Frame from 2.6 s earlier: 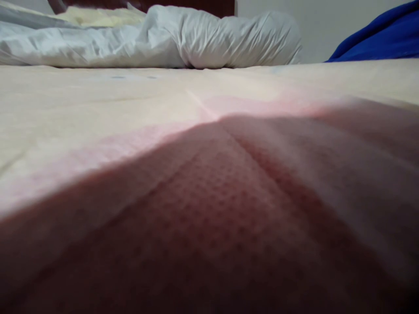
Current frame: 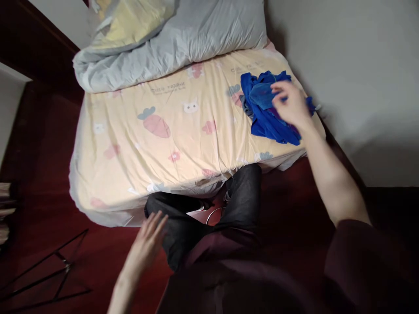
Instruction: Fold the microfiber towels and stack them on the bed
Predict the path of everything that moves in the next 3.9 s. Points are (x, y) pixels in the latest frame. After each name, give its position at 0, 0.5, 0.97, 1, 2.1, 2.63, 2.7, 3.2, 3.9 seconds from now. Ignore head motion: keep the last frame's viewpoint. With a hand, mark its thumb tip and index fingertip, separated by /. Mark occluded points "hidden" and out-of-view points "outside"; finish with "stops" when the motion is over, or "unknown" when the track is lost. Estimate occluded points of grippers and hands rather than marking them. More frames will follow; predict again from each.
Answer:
blue microfiber towel: (262, 95) (262, 95) (262, 95) (262, 95) (238, 130) (210, 165) (211, 163) (209, 162) (134, 152)
purple microfiber towel: hidden (295, 116) (295, 116) (295, 116) (281, 113) (264, 135) (264, 134) (261, 136) (248, 142)
left hand: (167, 236)/(170, 221) (179, 240)/(178, 226) (177, 234)/(178, 223) (177, 234)/(178, 223) (172, 232)/(174, 225) (188, 175)/(192, 171) (194, 173)/(195, 168) (192, 169)/(196, 169) (92, 151)/(104, 150)
right hand: (266, 105)/(264, 96) (258, 110)/(263, 102) (248, 129)/(248, 122) (244, 134)/(244, 127) (255, 130)/(254, 128) (192, 173)/(187, 172) (195, 171)/(190, 170) (208, 175)/(204, 165) (297, 110)/(298, 112)

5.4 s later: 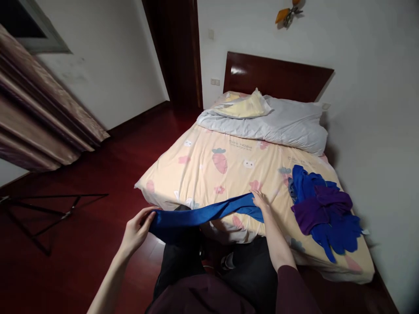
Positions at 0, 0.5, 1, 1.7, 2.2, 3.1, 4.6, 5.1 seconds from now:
blue microfiber towel: (203, 215) (211, 193) (229, 178) (225, 185) (227, 160) (223, 189) (226, 182) (226, 182)
left hand: (156, 213)/(158, 210) (157, 168)/(157, 166) (162, 146)/(162, 146) (171, 143)/(168, 146) (175, 152)/(175, 152) (170, 194)/(174, 194) (190, 180)/(190, 172) (188, 180)/(189, 172)
right hand: (253, 198)/(249, 190) (273, 189)/(273, 189) (320, 199)/(317, 197) (302, 180)/(305, 179) (287, 187)/(286, 186) (274, 229)/(270, 227) (261, 199)/(265, 192) (253, 193)/(259, 189)

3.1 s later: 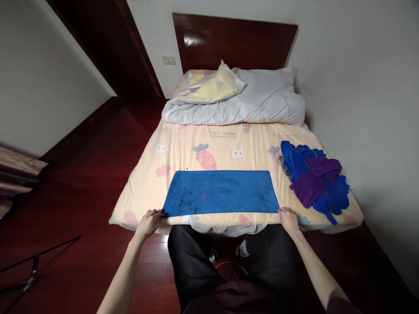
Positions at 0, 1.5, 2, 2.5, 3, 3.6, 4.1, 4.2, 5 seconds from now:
left hand: (160, 218)/(165, 216) (179, 193)/(176, 184) (176, 194)/(174, 184) (176, 194)/(174, 185) (177, 194)/(174, 184) (176, 194)/(174, 184) (176, 194)/(175, 185) (176, 192)/(175, 185) (176, 166)/(177, 166)
right hand: (282, 216)/(276, 214) (261, 188)/(262, 180) (252, 185)/(256, 179) (205, 191)/(204, 183) (258, 177)/(259, 170) (244, 185)/(248, 176) (230, 199)/(233, 189) stops

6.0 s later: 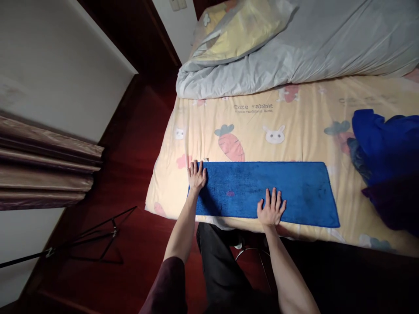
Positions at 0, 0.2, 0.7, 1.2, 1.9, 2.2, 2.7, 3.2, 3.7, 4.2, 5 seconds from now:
blue microfiber towel: (259, 190) (259, 190) (259, 190) (259, 190) (259, 190) (259, 190) (259, 190) (259, 190) (252, 193) stops
left hand: (206, 171)/(203, 162) (215, 192)/(213, 180) (208, 199)/(201, 189) (207, 200)/(202, 189) (214, 241)/(211, 227) (237, 269)/(239, 267) unknown
right hand: (263, 202)/(267, 190) (263, 202)/(267, 190) (262, 202)/(267, 190) (315, 216)/(320, 203) (329, 232)/(335, 220) (339, 275)/(336, 262) (344, 278)/(335, 265) (344, 279)/(336, 266) (340, 260)/(333, 249) (261, 173)/(258, 171) (252, 163)/(250, 161)

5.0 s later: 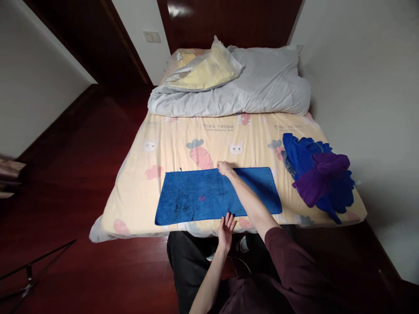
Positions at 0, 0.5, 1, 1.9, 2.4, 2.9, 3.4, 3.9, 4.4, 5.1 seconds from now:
blue microfiber towel: (219, 194) (220, 193) (219, 197) (208, 194) (223, 222) (245, 247) (245, 162) (229, 190) (230, 195) (228, 206)
left hand: (224, 217)/(227, 214) (222, 221)/(224, 220) (222, 229)/(225, 236) (103, 193)/(128, 185) (122, 241)/(138, 223) (190, 227)/(189, 225) (192, 165)/(192, 163) (215, 218)/(212, 221) (209, 227)/(209, 227) (208, 239)/(203, 242)
right hand: (220, 169)/(218, 168) (220, 167)/(218, 164) (224, 165)/(222, 163) (280, 163)/(275, 146) (310, 216)/(299, 191) (307, 214)/(301, 199) (302, 164)/(298, 159) (255, 214)/(256, 212) (259, 219)/(265, 218) (255, 234)/(263, 231)

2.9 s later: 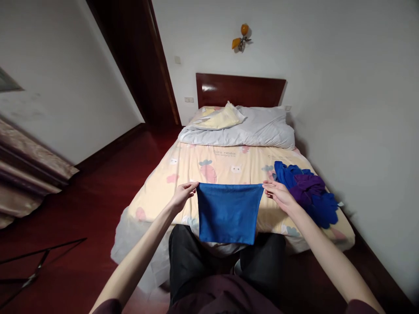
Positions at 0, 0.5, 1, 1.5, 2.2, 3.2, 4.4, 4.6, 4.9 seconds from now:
blue microfiber towel: (228, 212) (233, 161) (226, 195) (226, 198) (224, 208) (224, 209) (224, 208) (225, 205) (225, 197)
left hand: (200, 182)/(198, 188) (205, 157)/(204, 159) (213, 211)/(210, 217) (207, 218)/(206, 222) (204, 228)/(200, 233) unknown
right hand: (262, 185)/(263, 183) (262, 162)/(263, 162) (245, 214)/(246, 216) (247, 218)/(253, 220) (243, 232)/(251, 232) (239, 190)/(243, 192) (238, 185)/(239, 185) (239, 183)/(240, 183) (230, 180)/(229, 175)

